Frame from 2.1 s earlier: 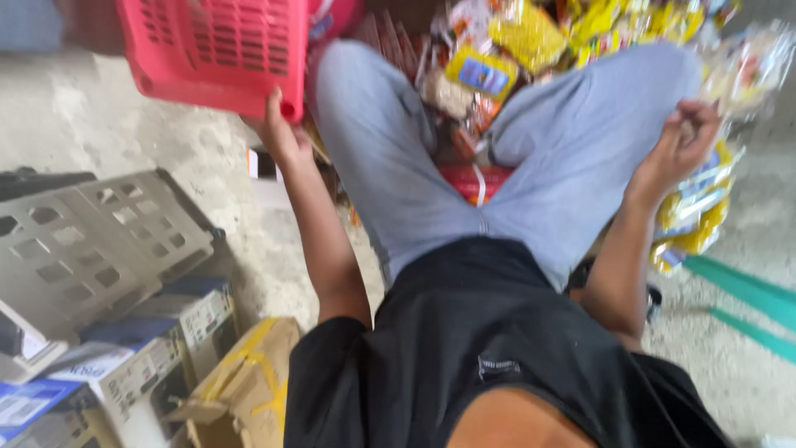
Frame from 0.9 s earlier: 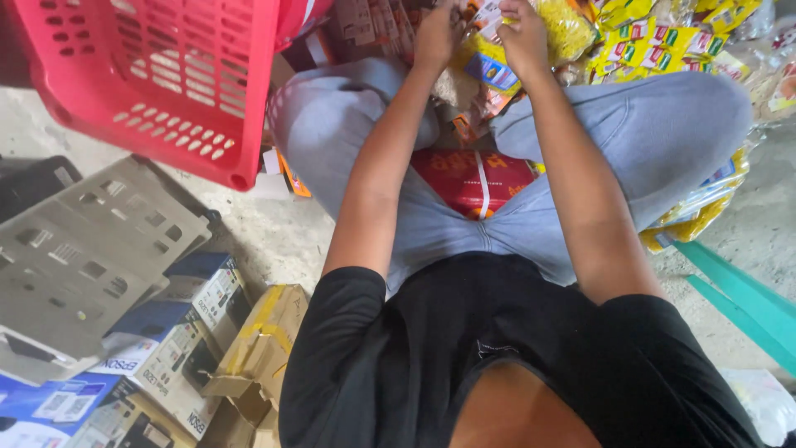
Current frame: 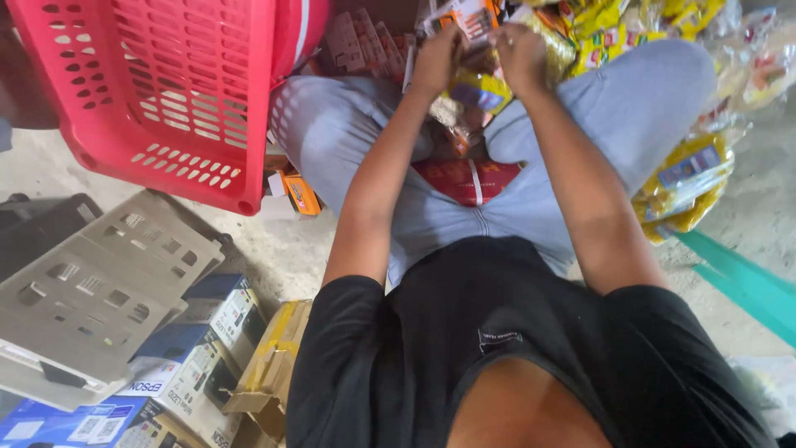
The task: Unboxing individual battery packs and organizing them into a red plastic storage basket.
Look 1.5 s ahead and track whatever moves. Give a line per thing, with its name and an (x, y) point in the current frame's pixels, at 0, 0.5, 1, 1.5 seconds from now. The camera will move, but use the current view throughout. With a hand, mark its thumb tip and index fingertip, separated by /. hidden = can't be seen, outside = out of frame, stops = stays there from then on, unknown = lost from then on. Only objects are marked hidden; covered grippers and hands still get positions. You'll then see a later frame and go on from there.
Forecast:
orange and white battery pack: (466, 21) (452, 67) (446, 86) (360, 83)
left hand: (460, 46)/(458, 41) (447, 62)/(441, 50) (438, 88)/(432, 66) (342, 68)/(298, 36)

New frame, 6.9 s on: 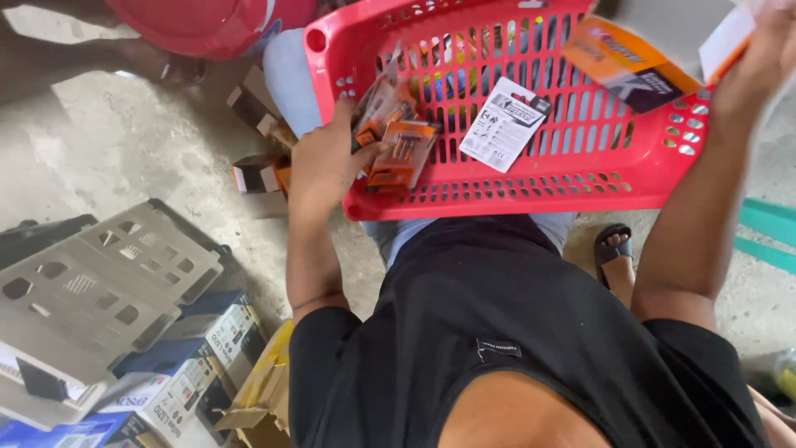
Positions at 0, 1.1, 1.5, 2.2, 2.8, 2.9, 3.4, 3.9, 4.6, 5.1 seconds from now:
red plastic basket: (516, 106) (547, 147) stops
orange battery display box: (659, 47) (550, 85) (550, 88) (545, 62) (551, 83) (551, 83) (551, 83) (551, 83) (539, 96) (540, 82)
orange and white battery pack: (505, 124) (505, 124) (505, 124) (505, 124) (482, 169) (480, 169) (512, 171) (526, 89) (551, 71) (546, 83)
bunch of battery packs: (392, 131) (410, 181) stops
left hand: (391, 144)/(351, 106) (517, 134)/(527, 90) (492, 128)/(498, 66) (501, 68)/(492, 36) (464, 165)/(463, 147) (455, 157)/(458, 132) (488, 203)/(509, 201) (509, 136)/(553, 121) (487, 135)/(504, 77) (511, 106)/(506, 67)
right hand: (765, 16)/(752, 4) (596, 78)/(621, 56) (608, 74)/(615, 53) (614, 46)/(620, 53) (501, 178)/(501, 147) (496, 183)/(492, 138) (562, 200)/(547, 151) (587, 62)/(588, 63) (594, 56)/(611, 35) (592, 72)/(579, 38)

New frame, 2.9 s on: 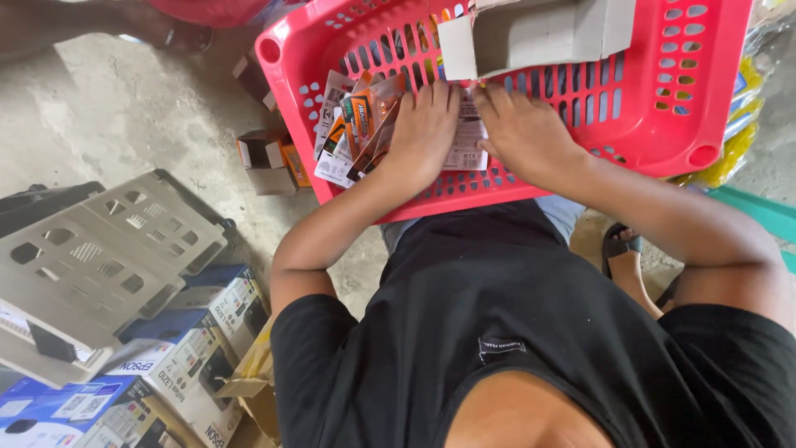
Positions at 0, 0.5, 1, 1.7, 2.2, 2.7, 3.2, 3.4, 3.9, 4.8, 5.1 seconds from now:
orange battery display box: (537, 32) (537, 32) (537, 32) (529, 48) (530, 32) (520, 34) (514, 39) (518, 38) (537, 31) (518, 32) (517, 35)
orange and white battery pack: (466, 131) (485, 127) (515, 34) (547, 13) (539, 24) (524, 26) (505, 21) (510, 18) (544, 12) (515, 19) (514, 19)
left hand: (442, 117)/(446, 89) (456, 157)/(475, 155) (483, 85)/(527, 67) (470, 90)/(481, 17) (492, 55)/(486, 7) (480, 45)/(480, 24) (472, 40)/(473, 23) (476, 42)/(477, 26) (481, 34)/(478, 26) (460, 39)/(470, 24) (464, 36)/(472, 19)
right hand: (481, 145)/(477, 95) (536, 160)/(527, 107) (582, 9)/(583, 11) (587, 1)/outside (583, 19)/outside (570, 19)/outside (550, 28)/(537, 18) (551, 37)/(540, 26) (734, 192)/(772, 181) (563, 31)/(563, 24) (559, 30)/(557, 24)

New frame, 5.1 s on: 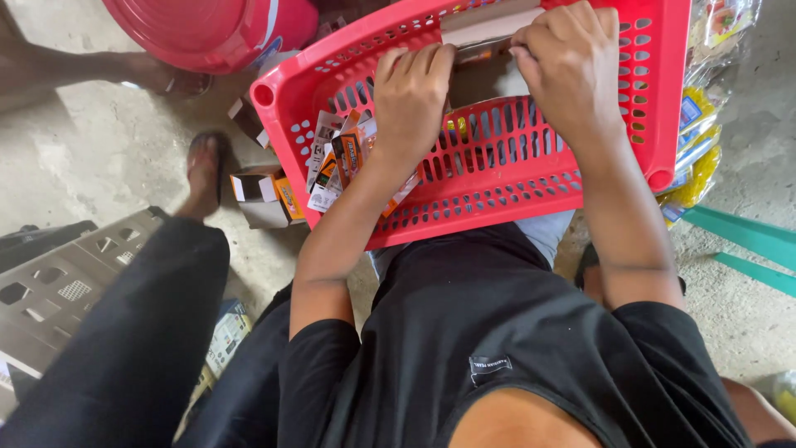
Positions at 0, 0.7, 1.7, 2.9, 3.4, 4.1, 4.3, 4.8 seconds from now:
orange battery display box: (488, 62) (492, 68) (489, 73) (494, 71) (507, 76) (498, 112) (492, 108) (492, 92)
orange and white battery pack: (483, 51) (497, 58) (493, 62) (485, 54) (474, 102) (474, 102) (474, 102) (466, 79)
left hand: (437, 67)/(443, 51) (437, 78)/(451, 47) (449, 67)/(451, 58) (445, 74)/(445, 42) (449, 92)/(459, 47) (444, 94)/(452, 78) (454, 91)/(453, 73) (442, 87)/(450, 55)
right hand: (526, 57)/(523, 52) (526, 55)/(527, 53) (528, 69)/(533, 65) (525, 65)/(544, 43) (537, 64)/(561, 38) (561, 56)/(542, 41) (557, 56)/(535, 50) (540, 94)/(533, 71)

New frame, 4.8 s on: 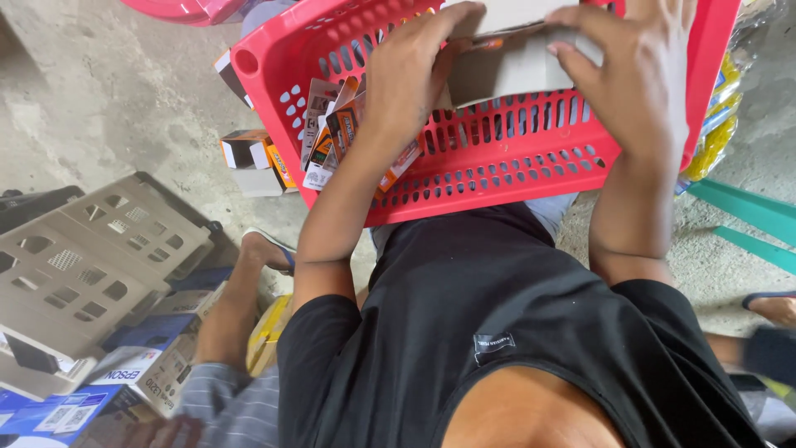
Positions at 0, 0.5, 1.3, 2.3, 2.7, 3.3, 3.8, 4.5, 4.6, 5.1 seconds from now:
orange and white battery pack: (504, 37) (503, 46) (508, 48) (504, 50) (503, 50) (500, 54) (499, 51) (498, 52) (498, 55) (495, 44)
left hand: (455, 45)/(467, 5) (446, 51)/(448, 31) (459, 72)/(470, 47) (452, 71)/(461, 40) (452, 72)/(465, 37) (456, 71)/(464, 43) (460, 70)/(463, 45) (458, 71)/(462, 40) (456, 68)/(463, 36) (388, 122)/(384, 113)
right hand: (568, 56)/(563, 28) (560, 63)/(552, 50) (551, 69)/(548, 64) (548, 66)/(552, 53) (547, 61)/(549, 54) (541, 78)/(547, 71) (542, 63)/(536, 57) (539, 66)/(541, 54) (540, 66)/(547, 55) (476, 119)/(475, 106)

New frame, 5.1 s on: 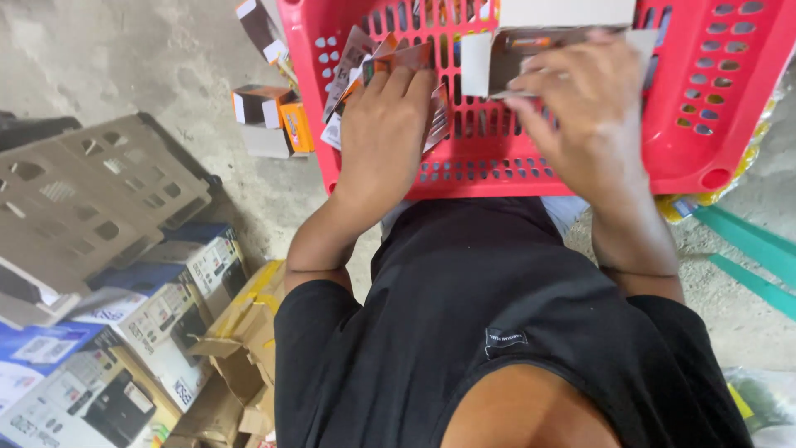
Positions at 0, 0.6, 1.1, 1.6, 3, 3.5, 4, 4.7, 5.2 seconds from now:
orange battery display box: (553, 52) (553, 52) (553, 52) (561, 24) (540, 46) (552, 55) (552, 58) (547, 50) (576, 52)
orange and white battery pack: (429, 118) (439, 126) (440, 139) (577, 56) (568, 17) (577, 30) stops
bunch of battery packs: (361, 87) (361, 87) (361, 87) (361, 87) (361, 87) (361, 87) (361, 87) (361, 87) (391, 82)
left hand: (430, 98)/(429, 88) (429, 128)/(435, 103) (409, 135)/(410, 128) (490, 38)/(502, 29) (501, 37)/(524, 14) (505, 52)/(520, 17) (504, 49)/(515, 27) (475, 65)/(474, 6) (425, 111)/(424, 90)
right hand: (522, 108)/(525, 94) (463, 157)/(451, 128) (466, 157)/(441, 130) (619, 72)/(590, 55) (593, 46)/(597, 47) (598, 51)/(607, 17) (593, 59)/(605, 32) (577, 84)/(602, 34) (453, 144)/(452, 110)

